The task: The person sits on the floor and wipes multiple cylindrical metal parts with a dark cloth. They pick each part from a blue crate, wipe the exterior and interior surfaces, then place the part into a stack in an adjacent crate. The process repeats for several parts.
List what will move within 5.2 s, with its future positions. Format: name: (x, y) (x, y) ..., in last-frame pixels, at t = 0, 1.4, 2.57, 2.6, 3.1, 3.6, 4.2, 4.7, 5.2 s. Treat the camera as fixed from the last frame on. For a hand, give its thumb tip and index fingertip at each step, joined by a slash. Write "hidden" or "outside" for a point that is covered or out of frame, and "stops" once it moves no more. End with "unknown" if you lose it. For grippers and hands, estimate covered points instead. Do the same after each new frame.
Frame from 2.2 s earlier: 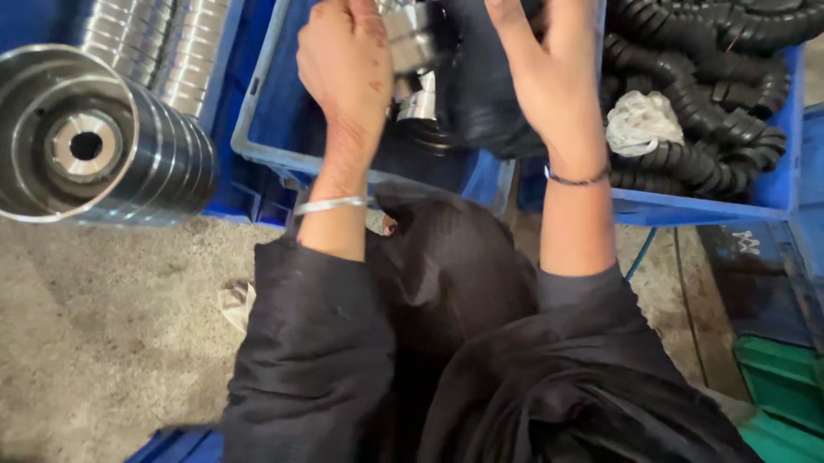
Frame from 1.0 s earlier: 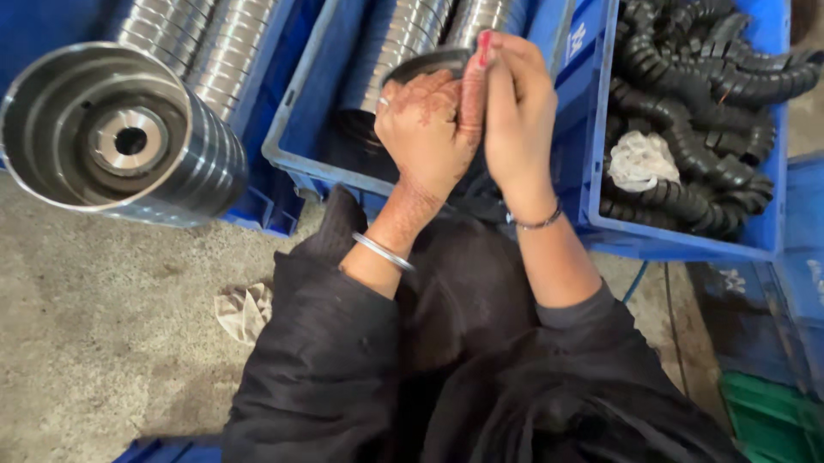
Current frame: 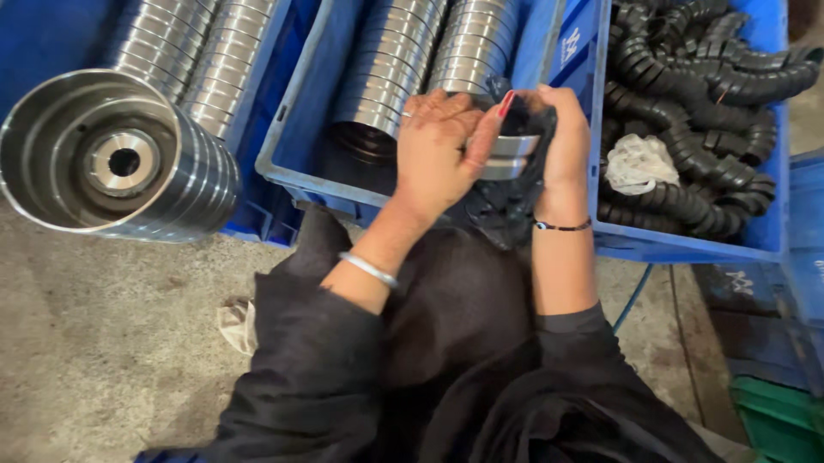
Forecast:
dark patterned cloth: (512, 186) (629, 118) (509, 106) (504, 113) (443, 208) (506, 126) (445, 214) (426, 89) (436, 68)
round steel pulley: (489, 141) (520, 137) (458, 118) (461, 121) (460, 120) (414, 97) (411, 80) (379, 91) (389, 96)
left hand: (496, 115)/(483, 122) (431, 102)/(499, 94) (433, 45)/(486, 49) (435, 44)/(488, 48) (427, 49)/(469, 51) (410, 39)/(453, 33) (394, 49)/(419, 26) (388, 61)/(394, 27) (426, 98)/(426, 53)
right hand: (551, 98)/(526, 108) (707, 121)/(655, 128) (465, 174)/(446, 147) (468, 173)/(442, 145) (446, 168)/(442, 128) (429, 76)/(432, 45) (409, 131)/(408, 117) (412, 159)/(392, 103) (431, 133)/(400, 89)

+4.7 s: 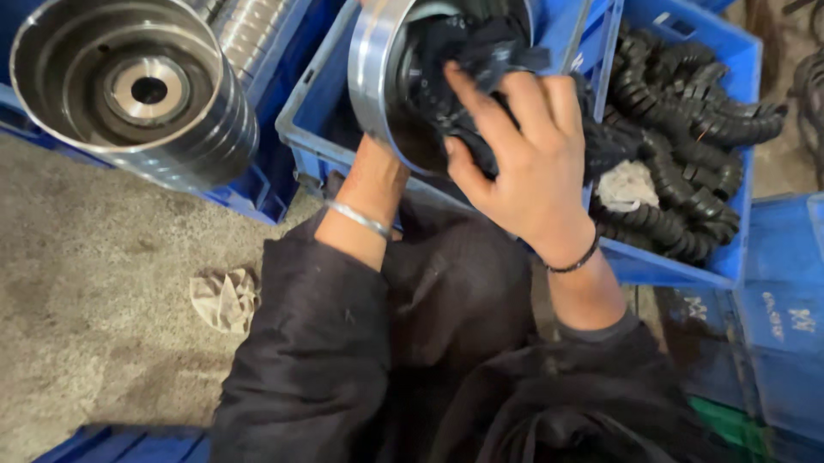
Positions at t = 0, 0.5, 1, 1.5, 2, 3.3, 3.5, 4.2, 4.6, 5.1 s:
dark patterned cloth: (496, 71) (501, 55) (480, 78) (473, 104) (470, 111) (485, 243) (485, 259) (475, 248) (489, 257) (490, 276)
round steel pulley: (435, 71) (441, 78) (441, 88) (445, 90) (451, 98) (489, 150) (477, 158) (475, 152) (485, 159) (495, 174)
left hand: (442, 46)/(452, 15) (471, 89)/(479, 45) (466, 75)/(480, 41) (459, 73)/(480, 42) (431, 55)/(459, 26) (488, 52)/(502, 81) (465, 50)/(521, 114) (436, 20)/(486, 92) (514, 76)/(530, 101) (506, 62)/(524, 46)
right hand: (463, 140)/(461, 78) (481, 120)/(462, 69) (471, 136)/(450, 97) (455, 163)/(439, 127) (455, 162)/(450, 127) (534, 162)/(511, 151) (532, 167)/(509, 155) (514, 164)/(490, 147) (519, 159)/(497, 137) (520, 158)/(499, 139)

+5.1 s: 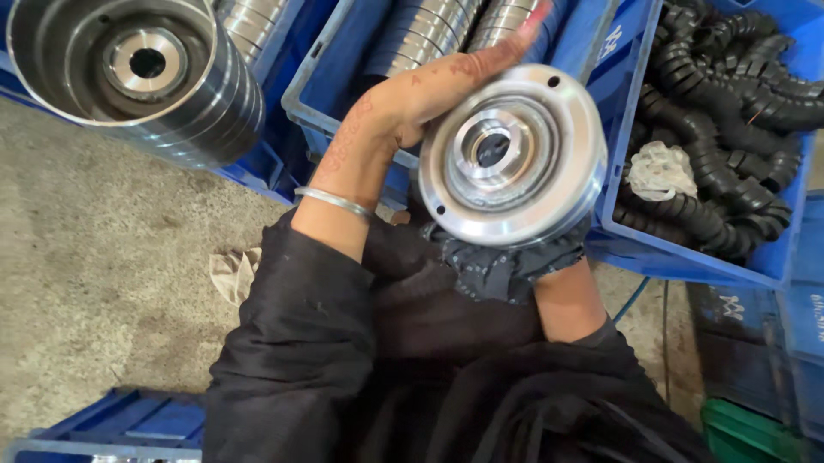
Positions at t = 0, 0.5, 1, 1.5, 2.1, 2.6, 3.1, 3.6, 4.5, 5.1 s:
dark patterned cloth: (505, 264) (507, 177) (518, 170) (522, 168) (547, 159) (505, 157) (505, 159) (517, 145) (539, 144) (527, 152)
round steel pulley: (512, 157) (332, 90) (73, 38) (58, 39) (82, 27) stops
round steel pulley: (384, 87) (384, 87) (384, 87) (384, 87) (384, 87) (384, 87) (404, 93) (415, 94) (605, 98) (595, 95)
left hand: (526, 34)/(549, 15) (201, 47)/(222, 54) (62, 4)/(94, 56) (110, 14)/outside (108, 25)/outside outside/(398, 10) (390, 40)/(396, 64) (392, 15)/(404, 37) (514, 34)/(506, 89) (568, 67)/(535, 80)
right hand: (541, 139)/(519, 118) (545, 131)/(524, 112) (550, 132)/(531, 114) (563, 134)/(542, 121) (594, 110)/(577, 112) (521, 112)/(518, 117) (525, 118)/(522, 119) (503, 120)/(530, 111) (625, 41)/(585, 83) (617, 71)/(585, 102)

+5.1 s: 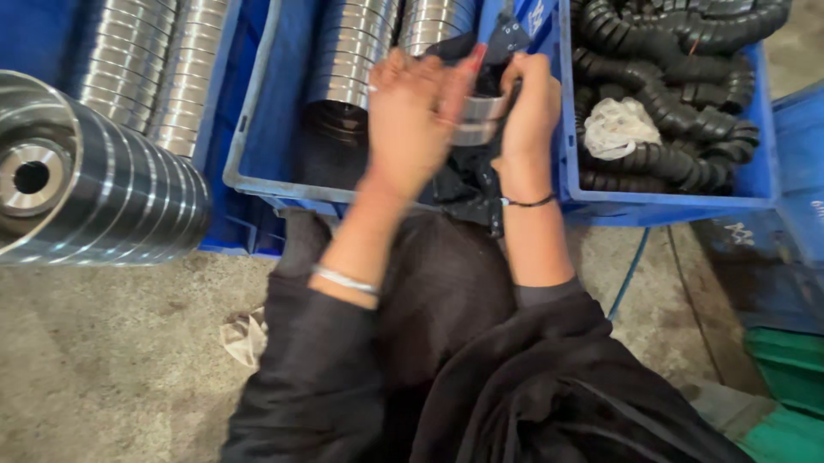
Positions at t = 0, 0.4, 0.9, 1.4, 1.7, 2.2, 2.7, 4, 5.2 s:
dark patterned cloth: (474, 148) (484, 162) (478, 170) (452, 189) (471, 177) (481, 161) (453, 110) (484, 115) (441, 202)
round steel pulley: (463, 105) (490, 109) (464, 122) (396, 88) (463, 123) (466, 117) (432, 154) (413, 128) (414, 116)
left hand: (470, 67)/(446, 86) (500, 66)/(452, 100) (417, 49)/(387, 101) (436, 41)/(428, 87) (447, 61)/(414, 114) (456, 59)/(462, 65) (333, 52)/(381, 62) (371, 50)/(400, 14) (441, 97)/(443, 38)
right hand: (531, 49)/(513, 86) (556, 34)/(547, 79) (505, 52)/(515, 87) (460, 75)/(439, 35) (525, 47)/(501, 63) (542, 61)/(531, 83) (499, 66)/(508, 103) (409, 186)/(401, 156) (465, 115)/(438, 92)

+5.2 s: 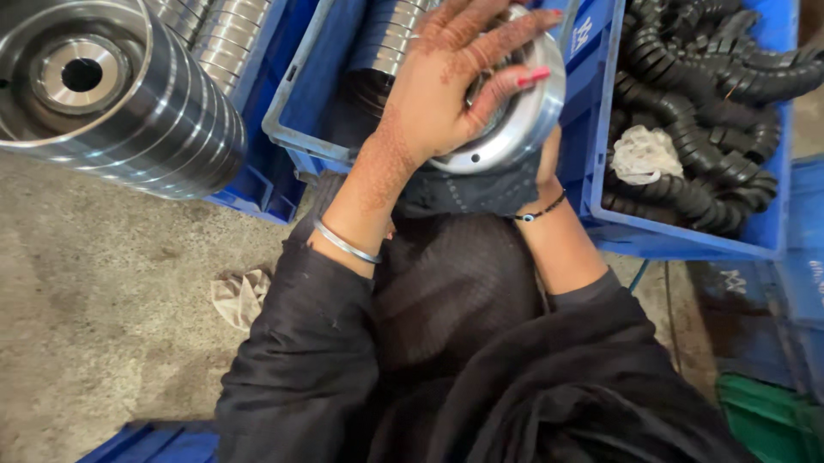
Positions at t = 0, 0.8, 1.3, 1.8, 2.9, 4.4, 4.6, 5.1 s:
dark patterned cloth: (476, 190) (492, 200) (485, 198) (582, 121) (520, 58) (512, 100) (483, 141) (461, 218)
round steel pulley: (492, 93) (528, 116) (532, 108) (520, 102) (461, 66) (461, 77) (472, 85) (493, 150)
left hand: (515, 81)/(533, 23) (540, 123)/(566, 35) (535, 74)/(538, 8) (498, 41)/(545, 24) (475, 58)/(487, 17) (421, 4)/outside outside/(500, 5) (537, 124)/(510, 160)
right hand: (519, 108)/(497, 81) (517, 116)/(495, 105) (508, 121)/(486, 103) (472, 156)/(469, 125) (481, 90)/(504, 60) (392, 183)/(448, 94) (416, 198)/(453, 101) (619, 118)/(520, 83)

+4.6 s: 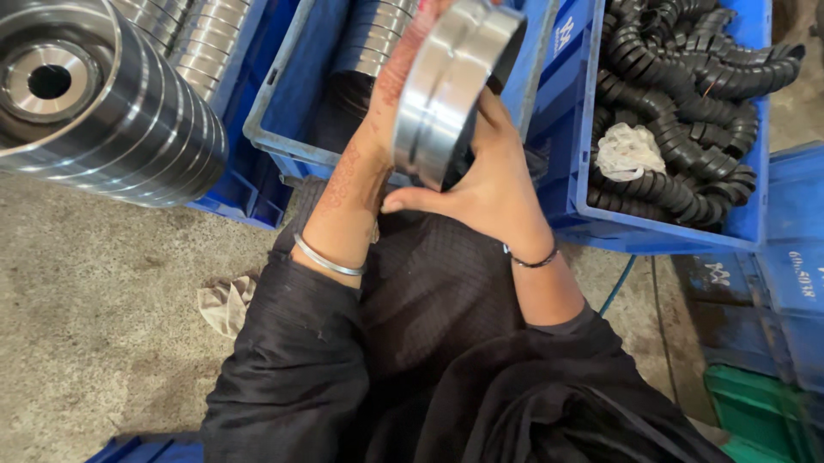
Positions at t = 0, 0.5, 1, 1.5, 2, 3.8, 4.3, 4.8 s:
dark patterned cloth: (466, 148) (447, 225) (451, 223) (444, 206) (465, 213) (471, 125) (474, 133) (467, 133)
round steel pulley: (453, 93) (476, 157) (470, 142) (470, 125) (476, 141) hidden hidden hidden
left hand: (422, 7)/(478, 13) (516, 132)/(492, 167) (484, 52)/(500, 77) (458, 21)/(482, 56) (504, 63)/(527, 35) unknown
right hand: (400, 207)/(434, 109) (598, 123)/(501, 89) (575, 97)/(492, 74) (574, 104)/(491, 81) (588, 101)/(505, 77) (515, 75)/(490, 78) (516, 84)/(484, 73) (509, 86)/(476, 77)

